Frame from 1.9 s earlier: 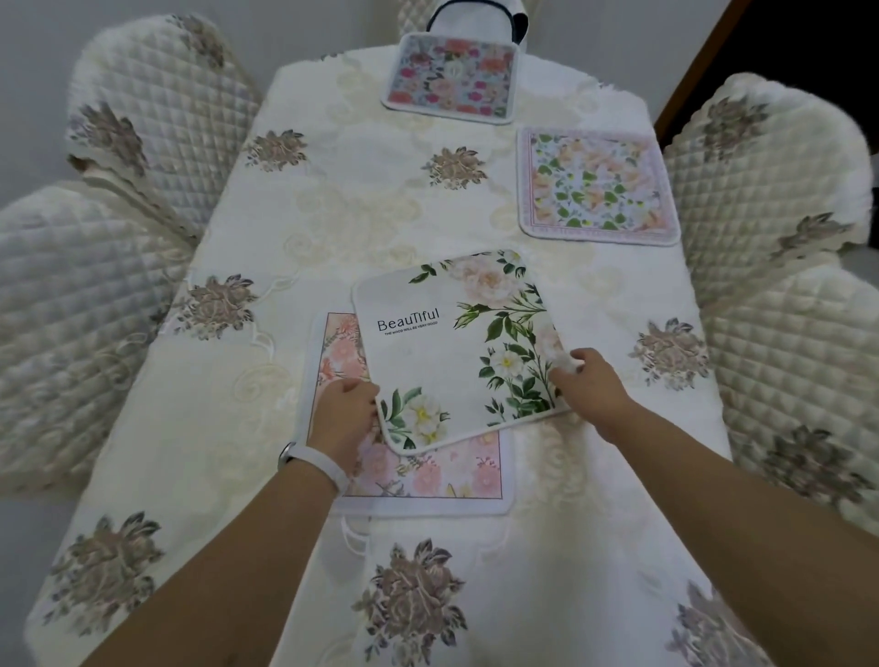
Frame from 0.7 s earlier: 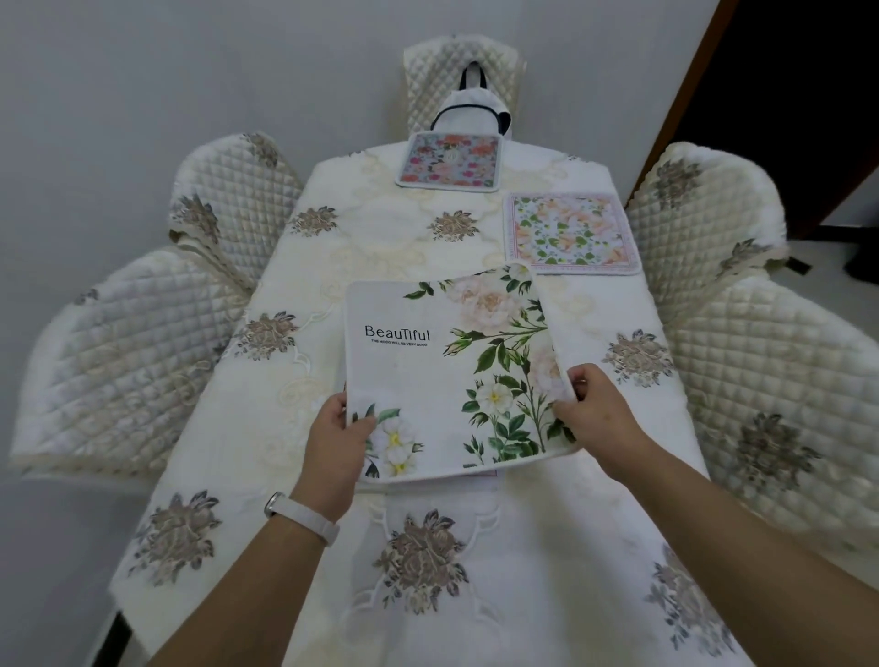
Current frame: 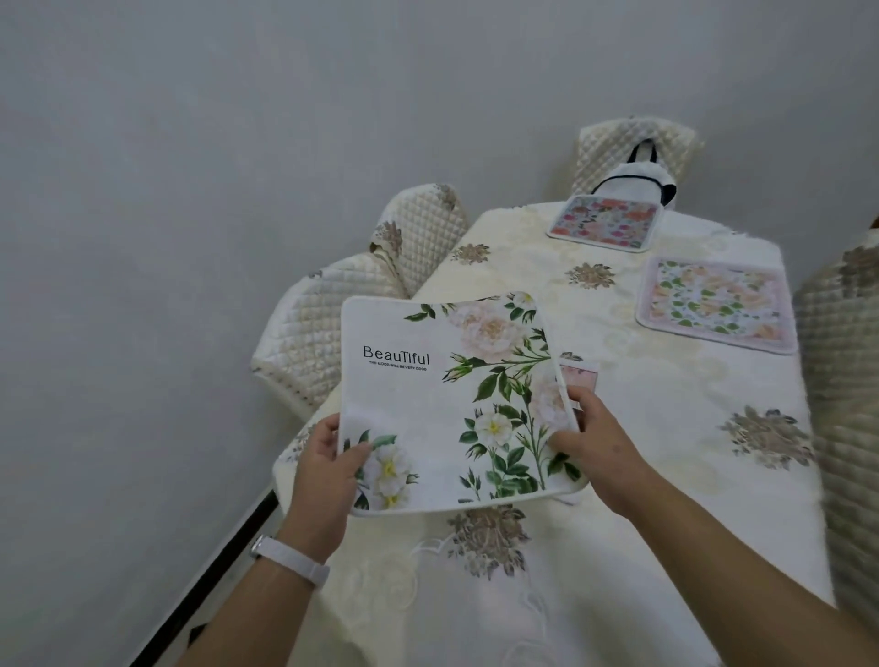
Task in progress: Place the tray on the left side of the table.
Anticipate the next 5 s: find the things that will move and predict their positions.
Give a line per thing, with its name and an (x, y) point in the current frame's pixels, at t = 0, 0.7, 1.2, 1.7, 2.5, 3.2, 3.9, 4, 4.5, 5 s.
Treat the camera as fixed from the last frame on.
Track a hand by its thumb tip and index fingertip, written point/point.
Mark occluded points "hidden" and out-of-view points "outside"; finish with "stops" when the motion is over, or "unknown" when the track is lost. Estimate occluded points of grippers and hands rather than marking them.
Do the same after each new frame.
white floral tray with 'Beautiful' lettering: (456, 400) (176, 435) (63, 407) (169, 300) (253, 214) (371, 196) (444, 205) (459, 205) (498, 209) (492, 245)
left hand: (366, 448)/(362, 422) (102, 498)/(88, 478) outside (112, 334)/(108, 315) (213, 227)/(212, 212) (336, 191)/(340, 180) (414, 189)/(421, 179) (430, 189)/(438, 180) (483, 189)/(491, 178) (491, 218)/(500, 215)
right hand: (550, 441)/(546, 394) (258, 438)/(257, 404) (160, 410)/(143, 383) (225, 311)/(225, 290) (272, 229)/(275, 211) (361, 211)/(370, 196) (427, 221)/(441, 213) (440, 220)/(453, 211) (468, 216)/(480, 211) (461, 250)/(467, 252)

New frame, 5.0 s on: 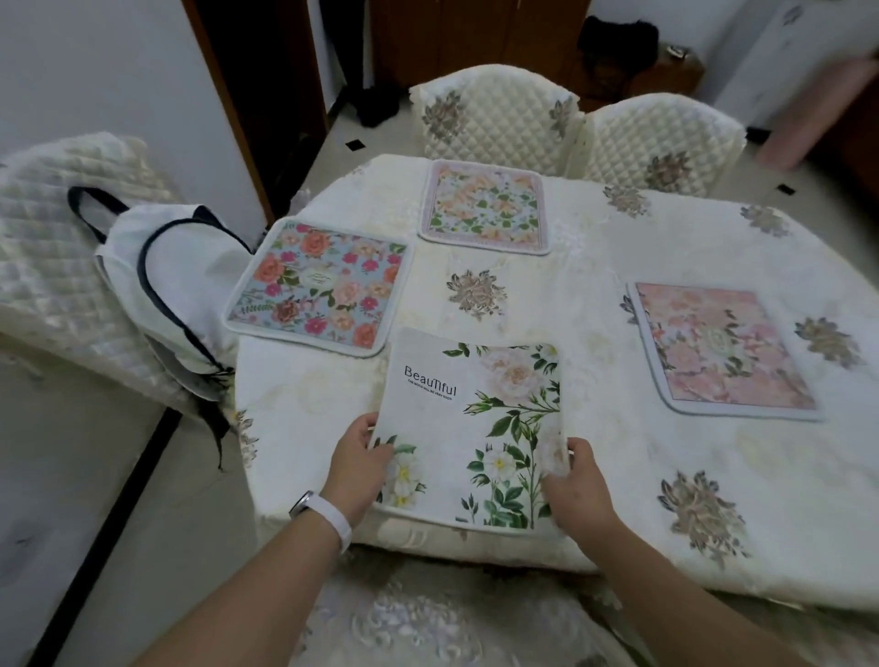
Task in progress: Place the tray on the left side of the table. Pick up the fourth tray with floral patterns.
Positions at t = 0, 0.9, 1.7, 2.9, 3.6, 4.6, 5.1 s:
white floral tray with 'Beautiful' lettering: (472, 428) (463, 443) (467, 448) (478, 442) stops
left hand: (391, 444)/(392, 421) (383, 512)/(369, 455) (399, 543)/(377, 468) (514, 501)/(492, 446) (866, 547)/(806, 489) outside outside
right hand: (550, 465)/(556, 449) (535, 529)/(561, 481) (534, 556)/(559, 492) (623, 500)/(616, 462) outside outside outside

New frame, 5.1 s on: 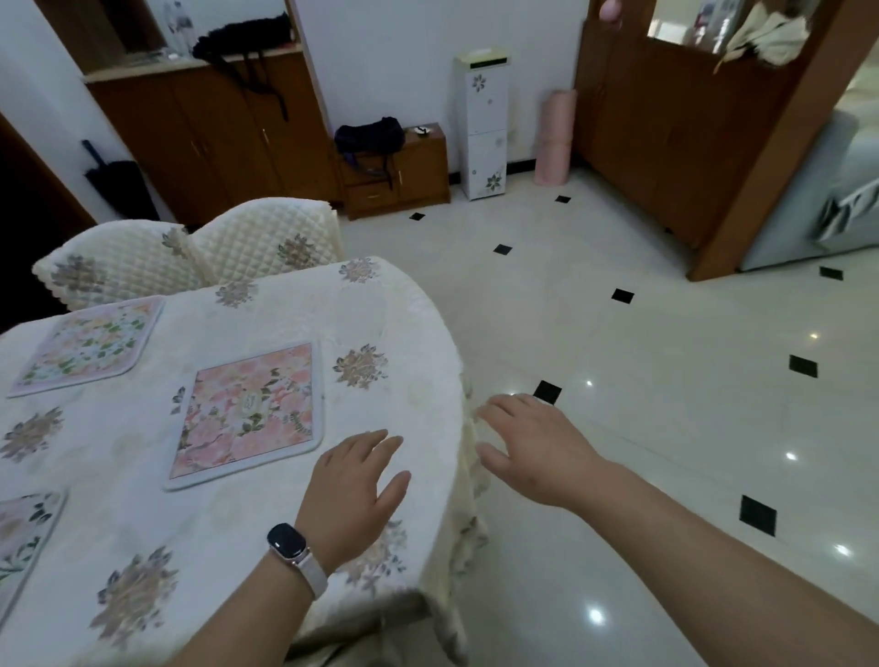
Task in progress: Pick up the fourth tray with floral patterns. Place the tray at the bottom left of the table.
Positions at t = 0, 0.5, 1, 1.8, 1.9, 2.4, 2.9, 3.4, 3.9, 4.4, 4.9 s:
pink floral tray with oval emblem: (249, 410) (249, 410) (249, 410) (249, 410) (249, 410) (249, 410) (253, 405) (273, 394) (296, 366) (380, 316) (455, 218)
left hand: (404, 472)/(399, 441) (469, 409)/(456, 391) (403, 356)/(392, 354) (275, 416)/(262, 421) (264, 418)/(249, 426) (224, 439)/(202, 450) (194, 417)/(169, 428) (207, 415)/(205, 421) (237, 404)/(236, 410) (328, 345)/(326, 349) (410, 239)/(406, 241)
right hand: (477, 439)/(474, 406) (541, 392)/(532, 365) (464, 325)/(457, 310) (339, 371)/(328, 363) (329, 372)/(319, 365) (315, 368)/(314, 364) (312, 371)/(317, 365) (322, 370)/(318, 362) (344, 330)/(338, 321) (430, 286)/(423, 276) (502, 200)/(498, 190)

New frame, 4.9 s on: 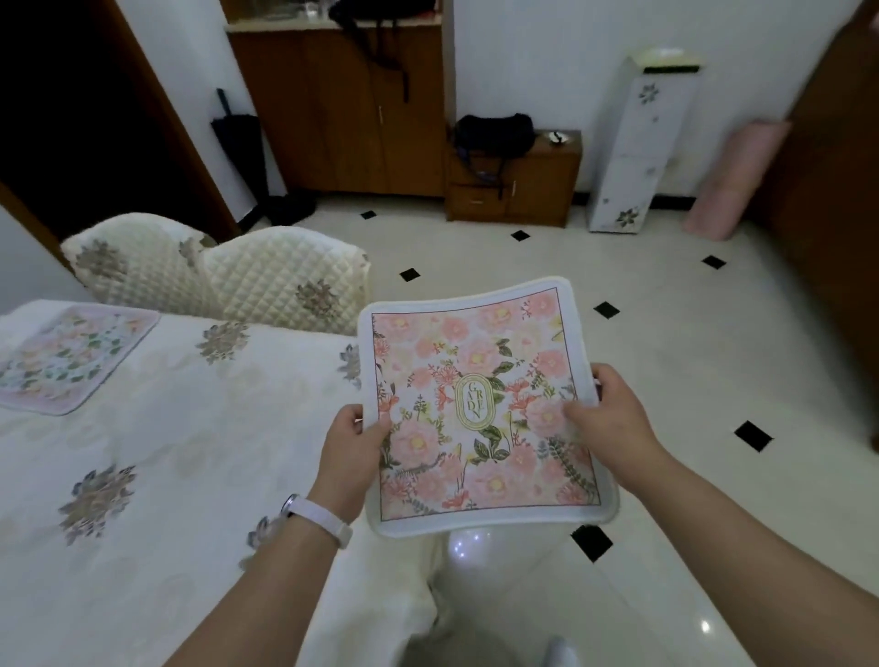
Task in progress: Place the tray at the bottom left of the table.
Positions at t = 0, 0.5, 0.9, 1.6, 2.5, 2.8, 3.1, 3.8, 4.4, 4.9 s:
pink floral tray with oval emblem: (475, 403) (598, 327) (551, 265) (475, 171) (352, 142) (284, 157) (223, 180) (190, 289) (210, 329) (233, 356)
left hand: (387, 417)/(384, 415) (512, 342)/(511, 336) (484, 283)/(481, 281) (428, 191)/(425, 191) (321, 162)/(318, 163) (257, 185)/(253, 188) (206, 215)/(204, 218) (228, 311)/(229, 321) (258, 333)/(263, 338) (282, 361)/(286, 370)
right hand: (568, 402)/(568, 381) (683, 325)/(681, 305) (616, 259)/(613, 245) (522, 163)/(520, 152) (379, 128)/(372, 121) (309, 136)/(299, 127) (239, 152)/(225, 142) (153, 258)/(130, 262) (157, 316)/(141, 326) (183, 339)/(171, 355)

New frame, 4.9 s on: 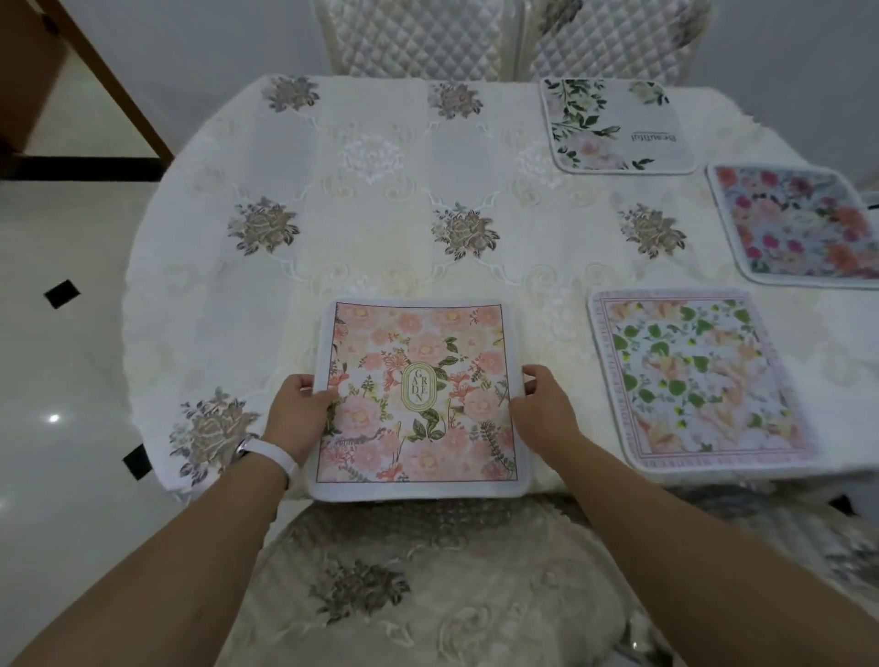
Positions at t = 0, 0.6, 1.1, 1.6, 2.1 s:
left hand: (331, 388)/(325, 382) (350, 498)/(315, 423) (350, 498)/(321, 430) (349, 498)/(325, 430) (342, 455)/(327, 409)
right hand: (518, 397)/(517, 372) (489, 493)/(511, 429) (493, 490)/(510, 426) (494, 488)/(509, 426) (512, 458)/(526, 416)

